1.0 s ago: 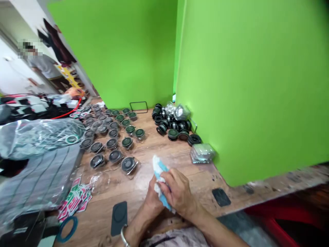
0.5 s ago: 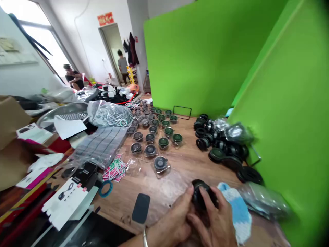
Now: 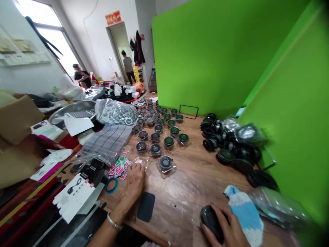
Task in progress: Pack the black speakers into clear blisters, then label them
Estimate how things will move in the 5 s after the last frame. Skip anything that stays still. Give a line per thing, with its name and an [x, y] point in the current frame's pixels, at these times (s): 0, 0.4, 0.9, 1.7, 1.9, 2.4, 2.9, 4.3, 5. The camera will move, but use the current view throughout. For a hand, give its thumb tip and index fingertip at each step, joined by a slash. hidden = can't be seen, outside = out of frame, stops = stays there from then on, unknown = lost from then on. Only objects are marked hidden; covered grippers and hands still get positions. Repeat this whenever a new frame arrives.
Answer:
black round speaker: [211, 221] [212, 203] [183, 210] [177, 149] stops
clear plastic blister: [140, 164] [170, 196] [180, 208] [177, 152] stops
stack of clear blisters: [278, 208] [278, 208] [278, 208] [272, 205] [273, 201] [190, 206] [189, 210] [181, 212] [184, 209]
left hand: [144, 171]/[146, 172] [158, 190]/[155, 197] [169, 194]/[167, 203] [173, 197]/[171, 201] [183, 205]/[181, 205] [191, 222]/[182, 185] [188, 220]/[183, 189] [174, 213]/[177, 196] [187, 212]/[180, 194]
right hand: [206, 224]/[211, 205] [210, 206]/[213, 190] [185, 219]/[182, 199] [264, 206]/[263, 190] [258, 196]/[267, 187] [201, 191]/[197, 183] [191, 203]/[188, 200] [191, 211]/[192, 223] [185, 202]/[180, 203]

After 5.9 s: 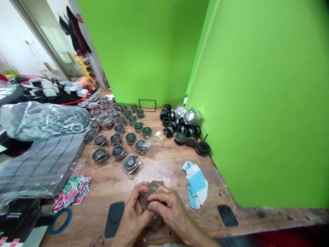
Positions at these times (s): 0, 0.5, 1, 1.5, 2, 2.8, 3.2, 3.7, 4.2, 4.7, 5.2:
clear plastic blister: hidden hidden hidden [160, 193] [172, 146] stops
left hand: [153, 208]/[147, 192] [156, 207]/[150, 188] [156, 205]/[150, 187] [148, 196]/[141, 183] [156, 206]/[151, 188] [157, 208]/[152, 190] [158, 207]/[152, 189] [157, 204]/[152, 188] [148, 197]/[142, 184] [156, 205]/[152, 189] [153, 200]/[147, 186]
right hand: [150, 202]/[146, 203] [153, 200]/[150, 198] [154, 197]/[150, 197] [170, 187]/[166, 191] [152, 197]/[149, 198] [152, 201]/[149, 203] [154, 198]/[150, 198] [154, 194]/[149, 196] [168, 185]/[164, 176] [153, 196]/[149, 197] [170, 183]/[166, 173]

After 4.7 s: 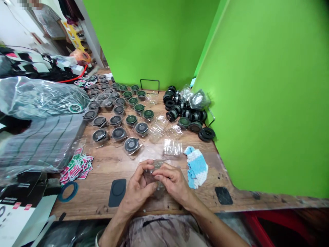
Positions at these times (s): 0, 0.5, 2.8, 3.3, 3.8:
stack of clear blisters: [155, 177] [159, 176] hidden [178, 174] [189, 180]
right hand: [154, 176]/[150, 177] [172, 166]/[168, 156] unknown

